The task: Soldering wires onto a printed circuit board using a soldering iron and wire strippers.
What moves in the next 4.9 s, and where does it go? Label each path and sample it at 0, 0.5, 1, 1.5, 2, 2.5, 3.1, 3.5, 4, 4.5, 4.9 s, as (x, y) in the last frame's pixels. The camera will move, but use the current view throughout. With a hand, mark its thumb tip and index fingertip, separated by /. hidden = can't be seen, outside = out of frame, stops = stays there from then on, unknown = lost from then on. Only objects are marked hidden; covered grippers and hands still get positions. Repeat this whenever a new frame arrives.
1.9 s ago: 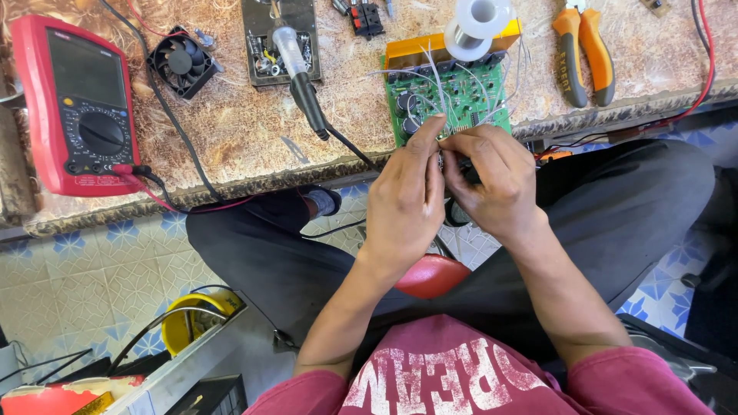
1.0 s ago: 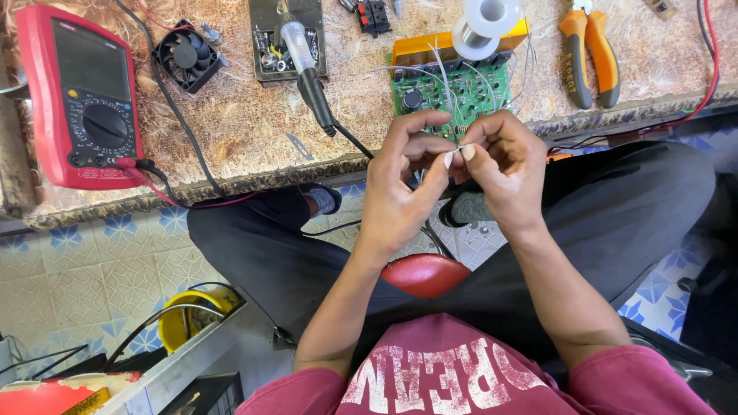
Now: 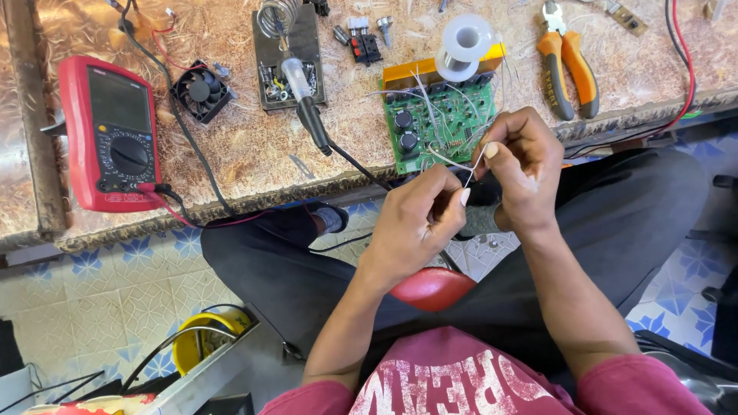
orange and grey cutting pliers: (563, 59) (563, 59) (563, 59) (596, 74) (561, 99) (574, 105) (506, 164) (504, 160) (491, 170) (475, 175) (474, 175)
thin white wire: (473, 172) (459, 183) (458, 192) (440, 195) (437, 191) (436, 195) (429, 201) (433, 206) (428, 193) (435, 169) (431, 176)
left hand: (465, 194)/(459, 202) (491, 214)/(467, 156) (474, 193)/(478, 185) (459, 187)/(470, 198) (457, 182)/(472, 183) (457, 182)/(472, 181) (453, 188)/(466, 182) (458, 193)/(460, 193) (441, 191)/(461, 192) (432, 184)/(450, 192) (429, 181)/(446, 189)
right hand: (488, 144)/(489, 146) (477, 178)/(477, 176) (544, 93)/(554, 93) (621, 69)/(595, 49) (558, 103)/(547, 74) (574, 122)/(545, 84) (507, 124)/(504, 126) (507, 119)/(502, 122) (471, 150)/(500, 161) (463, 179)/(479, 175) (449, 187)/(462, 197)

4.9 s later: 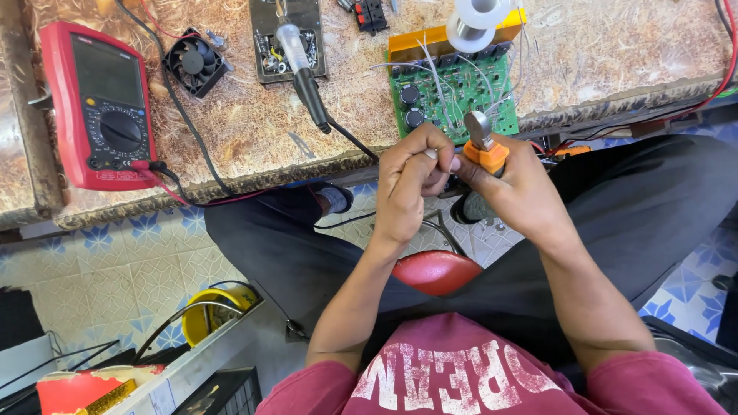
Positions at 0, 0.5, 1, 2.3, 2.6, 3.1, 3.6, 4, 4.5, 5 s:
orange and grey cutting pliers: (485, 151) (541, 152) (526, 160) (528, 163) (534, 162) (532, 138) (508, 135) (504, 142) (482, 157) (481, 154)
thin white wire: (438, 152) (441, 159) (466, 168) (468, 160) (471, 156) (478, 159) (474, 161) (471, 165) (454, 161) (452, 141)
left hand: (436, 157)/(454, 166) (452, 163)/(461, 99) (473, 177)/(473, 78) (464, 164)/(457, 185) (469, 158)/(469, 171) (469, 153)/(479, 155) (464, 153)/(474, 158) (463, 151)/(474, 161) (449, 138)/(465, 148) (447, 140)/(466, 153)
right hand: (458, 165)/(471, 176) (484, 149)/(484, 143) (471, 159)/(479, 153) (468, 161)/(469, 141) (471, 162)/(475, 148) (496, 124)/(500, 120) (506, 112)/(497, 105) (484, 125)/(492, 128) (451, 170)/(457, 159) (450, 171)/(454, 154)

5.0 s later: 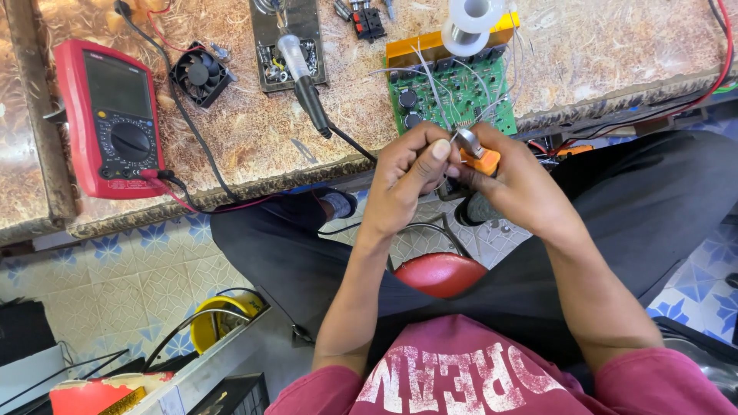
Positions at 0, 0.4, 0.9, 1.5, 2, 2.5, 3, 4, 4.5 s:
orange and grey cutting pliers: (480, 157) (486, 147) (474, 157) (477, 154) (594, 86) (546, 52) (561, 55) stops
thin white wire: (450, 145) (451, 156) (446, 139) (449, 132) (433, 130) (445, 152) (465, 146) (439, 143) (446, 145)
left hand: (445, 145)/(464, 157) (444, 171)/(468, 171) (443, 160)/(457, 164) (450, 156)/(455, 158) (444, 140)/(465, 138) (449, 141)/(454, 156) (451, 142)/(457, 159) (461, 146)/(459, 139) (464, 153)/(463, 152)
right hand: (450, 174)/(453, 158) (479, 156)/(474, 133) (467, 172)/(458, 149) (452, 160)/(452, 154) (547, 89)/(577, 73) (541, 75)/(559, 33) (479, 151)/(475, 136) (498, 126)/(481, 158) (471, 155)/(473, 147)

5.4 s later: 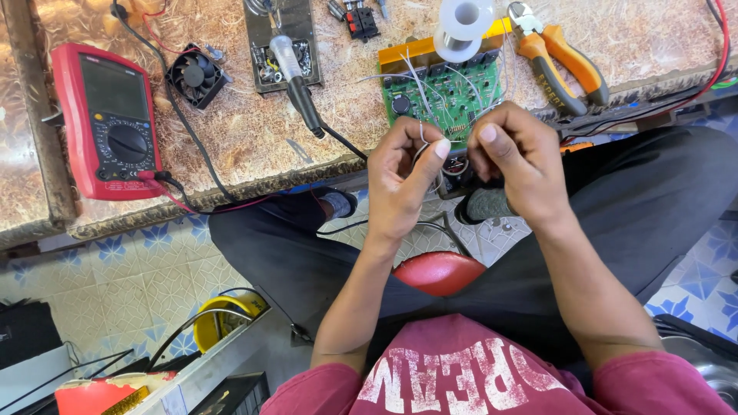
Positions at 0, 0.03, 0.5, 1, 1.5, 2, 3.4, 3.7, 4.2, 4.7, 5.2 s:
thin white wire: (423, 143) (423, 143) (433, 146) (427, 145) (426, 145) (445, 145) (460, 159) (456, 153) (458, 150) (467, 148) hidden
left hand: (447, 143)/(446, 139) (445, 143)/(444, 139) (450, 151)/(450, 152) (448, 141)/(447, 137) (445, 145)/(446, 145) (432, 138)/(442, 137) (452, 152)/(459, 153) (448, 149)/(454, 157) (450, 149)/(457, 144) (453, 147)/(461, 138) (446, 156)/(446, 164)
right hand: (487, 127)/(473, 142) (491, 124)/(474, 134) (464, 151)/(467, 142) (477, 141)/(475, 146) (460, 144)/(462, 132) (460, 142)/(459, 146) (490, 142)/(480, 154) (463, 156)/(467, 141) (470, 146)/(469, 148) (488, 144)/(478, 160) (361, 123)/(314, 116)

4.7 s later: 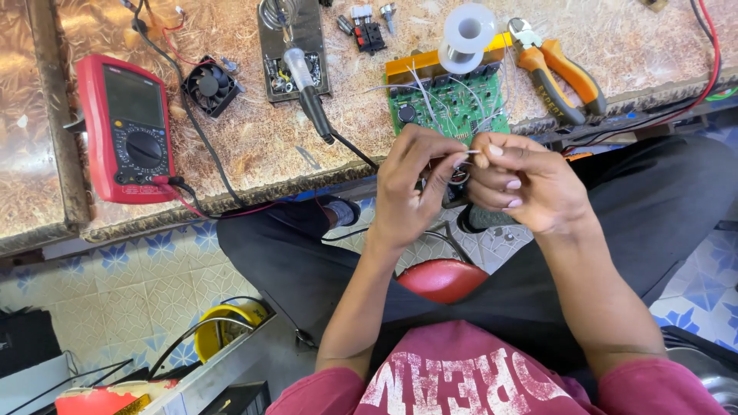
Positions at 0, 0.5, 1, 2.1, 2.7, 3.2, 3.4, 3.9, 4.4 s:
soldering iron: (303, 81) (303, 81) (319, 91) (674, 21) (673, 16) (589, 61) (586, 63) (639, 48) (707, 35)
thin white wire: (470, 152) hidden hidden (483, 94) (499, 97) (527, 114) (528, 114) (516, 101) (492, 102)
left hand: (458, 151)/(465, 143) (451, 160)/(450, 169) (465, 166)/(458, 169) (477, 69)/(477, 71) (494, 78)/(489, 77) (513, 122)/(513, 112) (517, 121)/(516, 111) (509, 102)/(499, 100) (482, 79)/(481, 81)
right hand: (491, 148)/(481, 163) (370, 129)/(325, 122) (370, 143)/(347, 137) (720, 32)/(689, 23) (684, 47)/(681, 18) (545, 118)/(571, 98) (546, 118)/(569, 101) (581, 103)/(623, 84) outside/(722, 40)

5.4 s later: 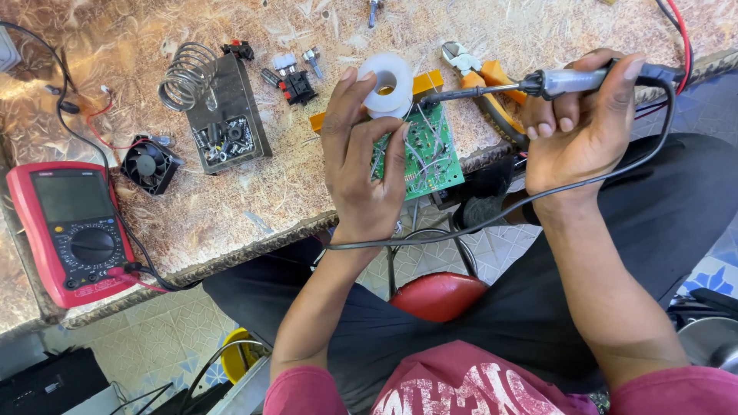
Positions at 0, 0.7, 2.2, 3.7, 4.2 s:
left hand: (399, 126)/(402, 126) (396, 126)/(401, 124) (396, 123)/(400, 120) (398, 138)/(390, 135) (397, 138)/(387, 124)
right hand: (635, 75)/(584, 74) (595, 78)/(580, 89) (591, 80)/(579, 90) (613, 75)/(594, 84) (617, 78)/(596, 82)

